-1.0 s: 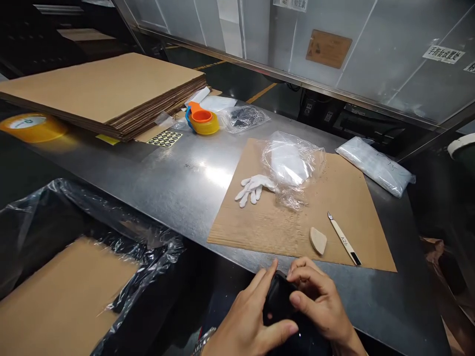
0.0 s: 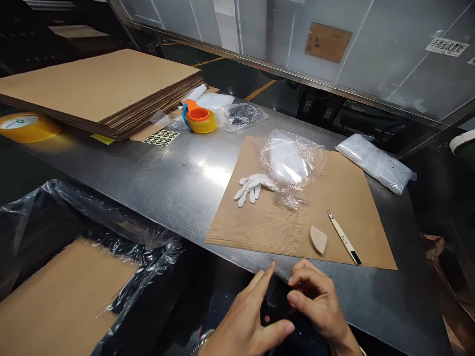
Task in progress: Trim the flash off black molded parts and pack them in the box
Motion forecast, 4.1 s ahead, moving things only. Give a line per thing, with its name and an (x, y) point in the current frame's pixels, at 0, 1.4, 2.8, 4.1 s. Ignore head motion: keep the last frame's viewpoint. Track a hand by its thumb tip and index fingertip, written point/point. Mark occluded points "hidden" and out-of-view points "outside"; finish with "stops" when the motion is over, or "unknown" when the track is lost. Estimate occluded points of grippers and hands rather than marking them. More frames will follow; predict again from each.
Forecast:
black molded plastic part: (278, 300) (230, 268) (224, 274) (234, 272)
cream-handled trimming knife: (344, 237) (271, 309) (268, 315) (269, 309)
left hand: (290, 329)/(279, 264) (216, 246)/(240, 247) (204, 257)/(234, 252) (222, 248)/(245, 256)
right hand: (290, 298)/(290, 291) (280, 316)/(266, 293) (271, 321)/(270, 300) (273, 313)/(270, 289)

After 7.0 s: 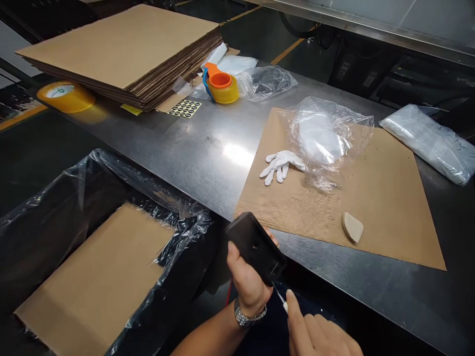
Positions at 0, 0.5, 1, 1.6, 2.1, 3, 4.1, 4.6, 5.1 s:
black molded plastic part: (256, 248) (252, 251) (261, 247) (278, 251) (280, 253) (292, 266) (298, 280) (297, 275) (293, 270)
cream-handled trimming knife: hidden hidden (295, 306) (299, 295) (332, 267) (339, 227) stops
left hand: (231, 238)/(261, 231) (228, 241)/(236, 217) (239, 234)/(268, 231) (263, 229)/(287, 241) (269, 228)/(287, 239) (288, 239)/(298, 254) (293, 249)/(310, 262) (291, 245)/(307, 258) (286, 239)/(308, 264)

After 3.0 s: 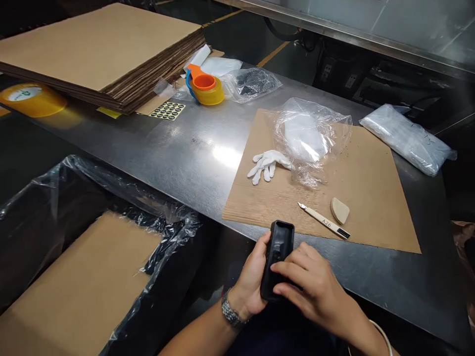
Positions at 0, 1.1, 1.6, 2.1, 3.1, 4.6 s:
black molded plastic part: (278, 259) (285, 272) (283, 268) (280, 263) (281, 262) (284, 264)
left hand: (275, 234)/(283, 248) (280, 243)/(296, 254) (277, 240)/(293, 251) (273, 235)/(294, 256) (273, 234)/(291, 256) (272, 238)/(286, 258)
right hand: (277, 289)/(270, 273) (296, 250)/(295, 231) (290, 273)/(289, 244) (304, 283)/(296, 253) (296, 291)/(295, 306) (284, 296)/(291, 283)

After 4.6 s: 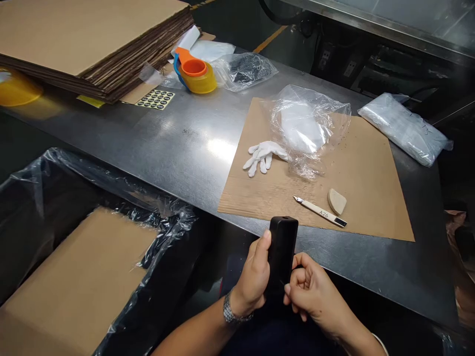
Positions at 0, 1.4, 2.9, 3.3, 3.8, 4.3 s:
black molded plastic part: (281, 254) (272, 247) (269, 239) (266, 236) (258, 234) (256, 235)
cream-handled trimming knife: (320, 212) (320, 212) (320, 209) (320, 208) (306, 265) (302, 281)
left hand: (268, 229)/(282, 248) (267, 225)/(283, 239) (262, 219)/(279, 227) (254, 216)/(273, 224) (243, 214)/(269, 221) (236, 215)/(266, 218)
right hand: (281, 285)/(289, 272) (293, 283)/(290, 294) (311, 214)/(311, 203) (325, 211)/(317, 211) (307, 273)/(299, 252) (302, 284)/(297, 262)

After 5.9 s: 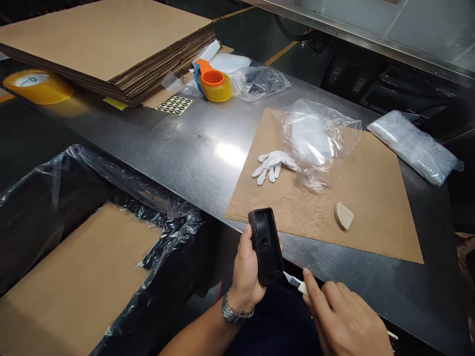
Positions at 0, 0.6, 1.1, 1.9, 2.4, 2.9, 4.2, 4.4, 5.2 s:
black molded plastic part: (266, 246) (271, 246) (301, 251) (308, 257) (308, 258) (307, 259) (307, 242) (291, 220) (289, 212)
cream-handled trimming knife: (312, 293) (325, 236) (328, 226) stops
left hand: (251, 225)/(274, 233) (265, 226)/(282, 234) (299, 255)/(300, 231) (310, 283)/(315, 256) (308, 280)/(313, 254) (307, 275)/(315, 257) (293, 263)/(294, 238) (278, 236)/(279, 220) (280, 178)/(282, 169)
right hand: (310, 295)/(306, 271) (315, 228)/(314, 220) (310, 231)/(307, 215) (326, 237)/(324, 224) (323, 237)/(325, 224) (320, 239)/(325, 224) (318, 213)/(312, 202) (289, 197)/(294, 187) (321, 144)/(320, 144)

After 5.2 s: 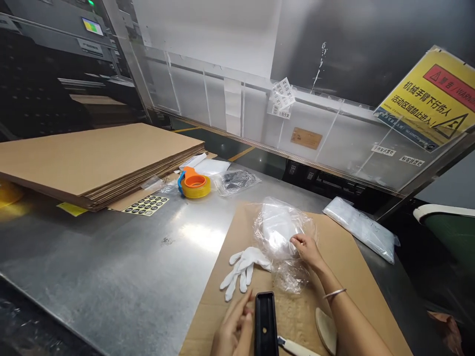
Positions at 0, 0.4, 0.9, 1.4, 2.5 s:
black molded plastic part: (266, 324) (266, 324) (266, 324) (266, 324) outside
small clear plastic bag: (291, 242) (295, 285) (274, 298) (254, 326) (236, 335)
left hand: (251, 298)/(254, 280) (294, 273)/(292, 263) (269, 292)/(265, 288) (248, 330)/(255, 316) outside
right hand: (289, 239)/(288, 237) (302, 272)/(290, 290) (279, 310)/(292, 320) (257, 325)/(265, 334) outside

